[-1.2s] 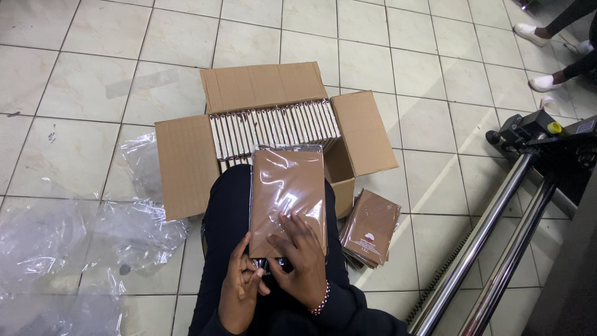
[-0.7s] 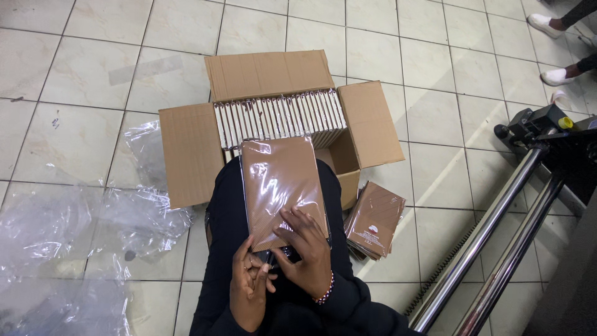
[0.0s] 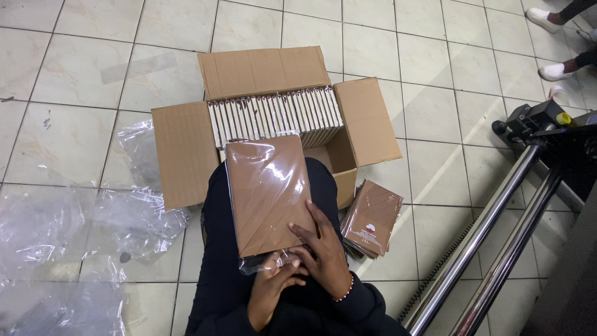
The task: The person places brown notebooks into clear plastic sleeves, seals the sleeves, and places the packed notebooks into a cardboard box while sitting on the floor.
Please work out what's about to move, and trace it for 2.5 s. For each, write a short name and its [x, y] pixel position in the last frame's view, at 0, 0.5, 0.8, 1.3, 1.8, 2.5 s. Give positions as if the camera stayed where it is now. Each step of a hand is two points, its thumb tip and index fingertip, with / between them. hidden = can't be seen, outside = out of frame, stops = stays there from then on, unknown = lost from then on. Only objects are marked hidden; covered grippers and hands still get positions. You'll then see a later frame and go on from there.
left hand: [294, 262]/[294, 253] [302, 254]/[308, 252] [300, 252]/[305, 250] [289, 285]/[295, 289] [226, 263]/[238, 252] [237, 241]/[237, 238]
right hand: [292, 245]/[291, 225] [301, 240]/[294, 226] [303, 236]/[295, 224] [296, 256]/[297, 232] [305, 251]/[301, 248] [305, 226]/[307, 231]

